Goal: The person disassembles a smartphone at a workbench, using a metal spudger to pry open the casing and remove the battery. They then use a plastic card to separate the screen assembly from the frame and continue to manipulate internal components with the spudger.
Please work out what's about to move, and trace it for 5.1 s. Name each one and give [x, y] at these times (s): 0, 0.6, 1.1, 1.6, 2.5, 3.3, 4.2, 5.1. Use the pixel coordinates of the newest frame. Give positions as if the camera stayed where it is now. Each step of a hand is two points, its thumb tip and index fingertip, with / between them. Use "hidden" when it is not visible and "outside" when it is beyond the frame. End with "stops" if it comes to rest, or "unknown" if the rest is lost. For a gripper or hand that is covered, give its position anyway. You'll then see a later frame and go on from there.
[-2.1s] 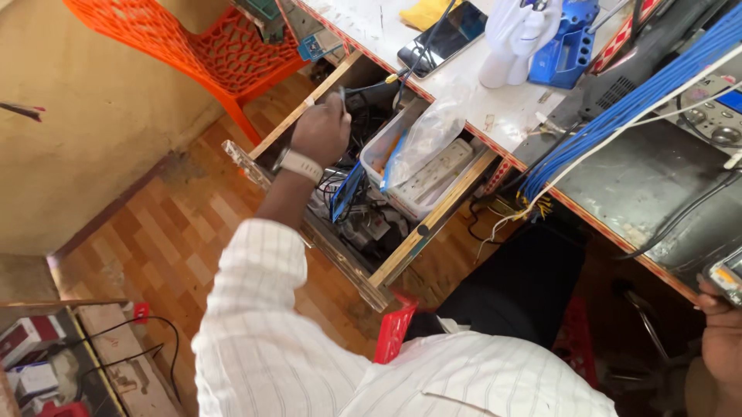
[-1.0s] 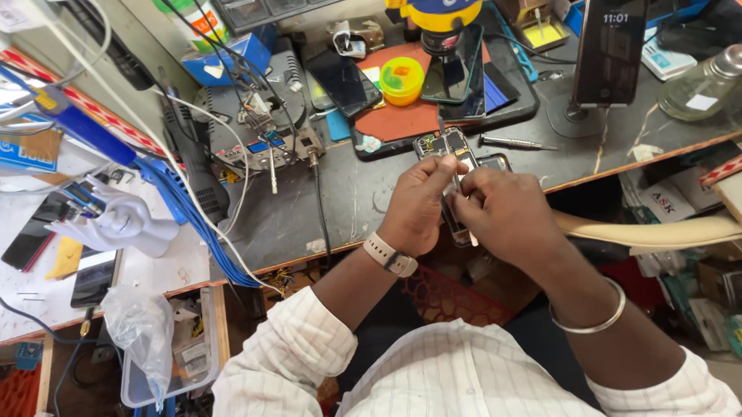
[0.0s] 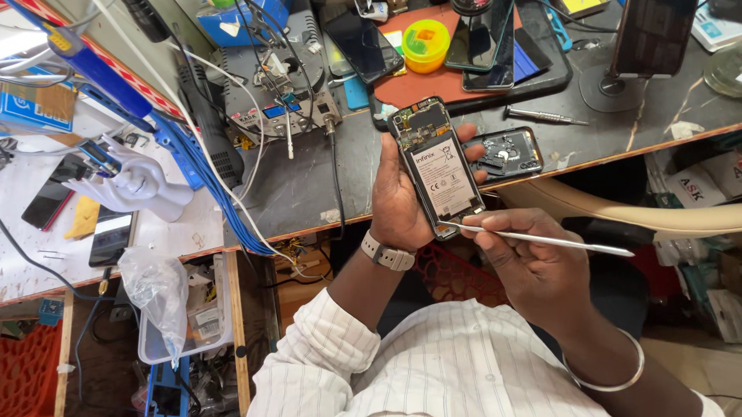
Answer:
opened smartphone: [436, 167] [437, 166] [434, 168] [443, 170] [450, 170] [449, 167] [454, 166] [463, 167]
metal spudger: [539, 239] [535, 224] [538, 232] [548, 240] [558, 235] [533, 272] [558, 257] [624, 208]
phone battery: [442, 176] [444, 176] [441, 177] [449, 179] [456, 178] [454, 172] [460, 172] [467, 176]
left hand: [380, 137]/[444, 115] [387, 142]/[444, 119] [382, 141]/[437, 120] [391, 139]/[450, 122] [399, 140]/[456, 122] [394, 135]/[456, 123] [397, 137]/[455, 119] [401, 137]/[469, 112]
right hand: [485, 239]/[486, 224] [482, 230]/[481, 219] [487, 232]/[486, 220] [495, 240]/[493, 229] [499, 235]/[496, 225] [494, 232]/[488, 231] [504, 233]/[508, 225] [573, 205]/[591, 192]

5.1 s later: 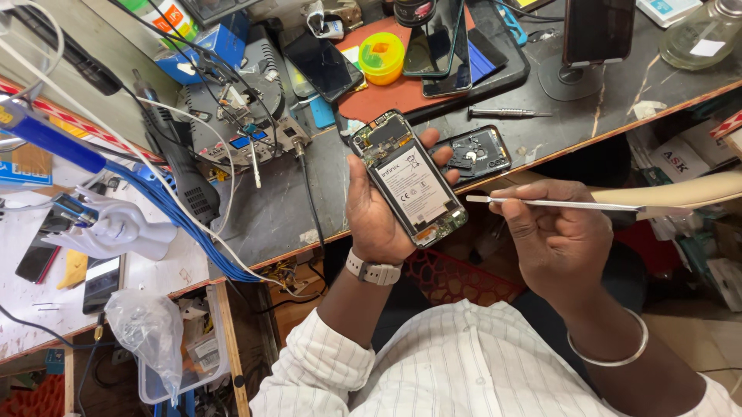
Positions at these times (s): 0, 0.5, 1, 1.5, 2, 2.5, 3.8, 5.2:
opened smartphone: [408, 180] [409, 180] [411, 180] [414, 181] [419, 172] [425, 164] [436, 136] [448, 146]
metal spudger: [554, 204] [551, 221] [526, 211] [531, 174] [539, 167] [542, 169] [539, 204] [550, 179]
phone battery: [414, 188] [415, 189] [419, 189] [421, 189] [424, 180] [428, 172] [436, 143] [450, 162]
left hand: [345, 158]/[405, 127] [346, 162]/[407, 128] [360, 163]/[417, 135] [363, 157]/[422, 139] [364, 145]/[429, 128] [365, 135]/[443, 120] [469, 161]/[416, 101] [483, 194]/[409, 119]
right hand: [508, 206]/[522, 192] [489, 214]/[499, 203] [472, 210]/[479, 202] [482, 192]/[484, 188] [499, 181]/[499, 176] [510, 175]/[511, 169] [495, 184]/[493, 176] [501, 165]/[495, 155]

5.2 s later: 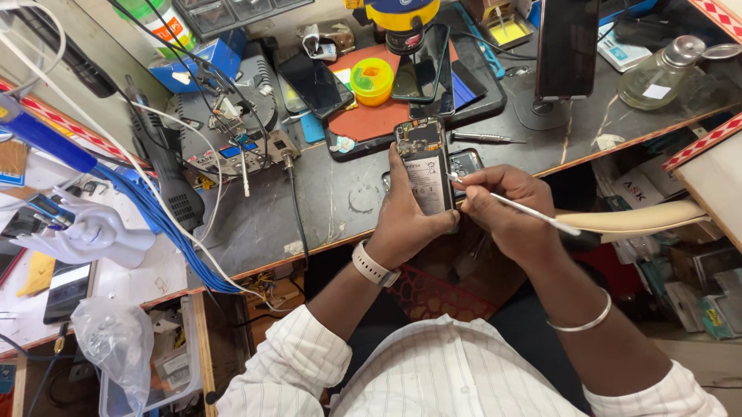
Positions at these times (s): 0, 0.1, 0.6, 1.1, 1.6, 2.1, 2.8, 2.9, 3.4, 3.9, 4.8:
opened smartphone: [424, 170] [428, 170] [437, 168] [437, 170] [454, 176] [475, 172] [512, 162] [510, 163] [460, 178] [402, 147] [391, 148]
metal spudger: [515, 205] [520, 194] [537, 182] [561, 231] [521, 216] [549, 200] [602, 178] [611, 177] [538, 191] [523, 127] [478, 139]
phone battery: [425, 185] [428, 186] [435, 184] [429, 180] [439, 190] [425, 181] [326, 191] stops
left hand: [455, 216]/[389, 143] [457, 218]/[392, 139] [463, 219]/[401, 136] [460, 215]/[426, 135] [465, 229]/[442, 144] [412, 207]/[429, 173] [321, 198]/[317, 173] [318, 194]/[310, 171] [440, 186]/[448, 177] [390, 159]/[398, 154] [383, 161]/[390, 154]
right hand: [471, 190]/[466, 180] [482, 185]/[477, 177] [487, 184]/[481, 175] [490, 193]/[482, 181] [470, 198]/[468, 187] [501, 188]/[486, 177] [541, 176]/[524, 164] [541, 176]/[525, 164] [496, 185]/[479, 174] [520, 142]/[544, 142] [538, 124]/[553, 136]

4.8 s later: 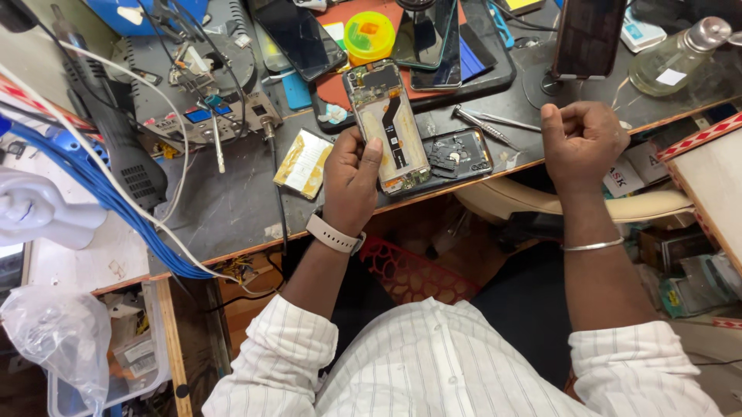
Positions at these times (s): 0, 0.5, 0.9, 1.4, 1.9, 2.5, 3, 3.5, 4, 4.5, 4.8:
opened smartphone: [387, 127] [391, 126] [394, 128] [387, 128] [388, 130] [387, 133] [400, 136] [402, 147] [406, 150] stops
left hand: [377, 142]/[385, 134] [379, 144]/[387, 137] [382, 145]/[389, 137] [377, 142]/[385, 138] [379, 144]/[385, 137] [381, 144]/[386, 137] [392, 150]/[396, 142] [395, 158]/[397, 149] [398, 163]/[399, 156] stops
right hand: [548, 109]/[561, 124] [427, 180]/[437, 151] [425, 163]/[433, 150] [460, 170]/[471, 163] [424, 193]/[433, 173] [421, 193]/[408, 182] [426, 138]/[429, 127] [417, 123]/[419, 112] [420, 128]/[427, 116] [415, 123]/[416, 113] [422, 129]/[426, 118]

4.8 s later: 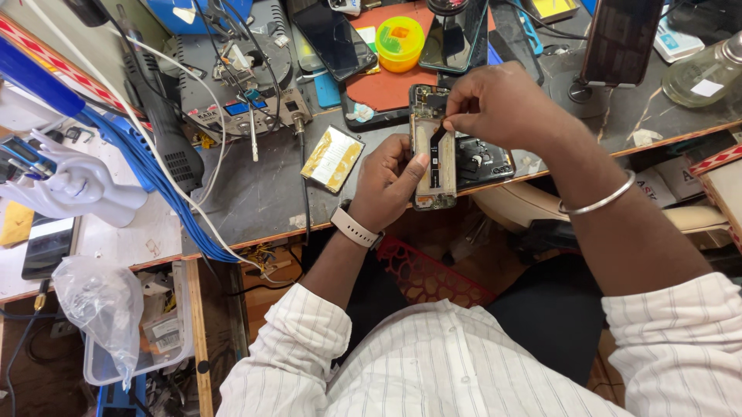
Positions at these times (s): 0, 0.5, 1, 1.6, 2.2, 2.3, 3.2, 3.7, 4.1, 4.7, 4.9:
opened smartphone: [432, 147] [434, 142] [413, 124] [412, 122] [414, 122] [426, 110] [443, 165] [454, 189] [458, 179] stops
left hand: [425, 157]/[426, 152] [425, 152]/[425, 147] [406, 139]/[405, 139] [408, 139]/[406, 132] [412, 149]/[414, 128] [416, 154]/[417, 123] [375, 151]/[453, 121] [412, 153]/[485, 152] [430, 127]/[492, 139] [437, 127]/[487, 139] [440, 127]/[489, 154]
right hand: [450, 126]/[455, 116] [449, 125]/[457, 117] [436, 198]/[432, 183] [442, 193]/[473, 172] [434, 179]/[443, 162] [458, 160]/[447, 154] [512, 184]/[445, 178] [499, 189]/[520, 161] [483, 159]/[501, 120] [473, 167]/[501, 121] [464, 176]/[501, 122]

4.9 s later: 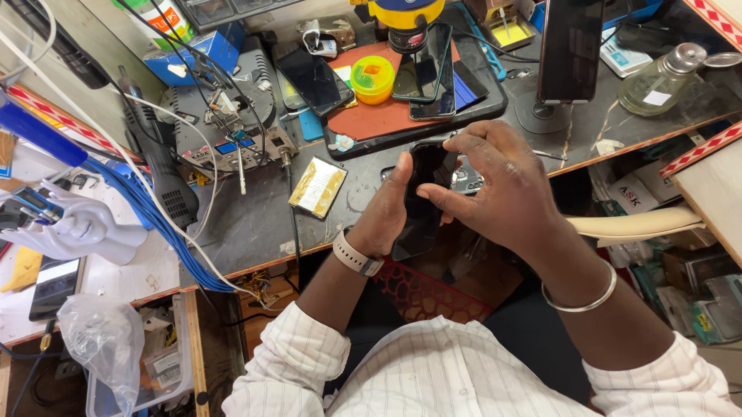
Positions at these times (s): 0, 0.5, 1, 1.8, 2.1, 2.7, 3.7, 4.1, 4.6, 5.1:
opened smartphone: [423, 198] [385, 183] [378, 201] [381, 195] [387, 196] [402, 213] [413, 201] [414, 201] [406, 196] [407, 201]
metal spudger: [545, 154] [545, 154] [545, 154] [520, 155] [546, 146] [497, 366] [504, 287] [506, 289] [495, 282] [496, 256]
left hand: [399, 152]/[449, 173] [344, 139]/[415, 145] [334, 157]/[398, 162] [330, 161]/[398, 157] [335, 159]/[407, 158] [356, 165]/[435, 179] [356, 156]/[427, 168] [357, 156]/[428, 167] [350, 157]/[419, 166] [361, 159]/[424, 172]
right hand: [422, 194]/[449, 144] [505, 135]/[522, 118] [536, 149]/[531, 142] [584, 174]/[572, 155] [597, 162]/[595, 155] [528, 361]/[512, 372] [476, 263]/[481, 254] [476, 264]/[482, 255] [467, 255]/[465, 254] [461, 252]/[460, 253]

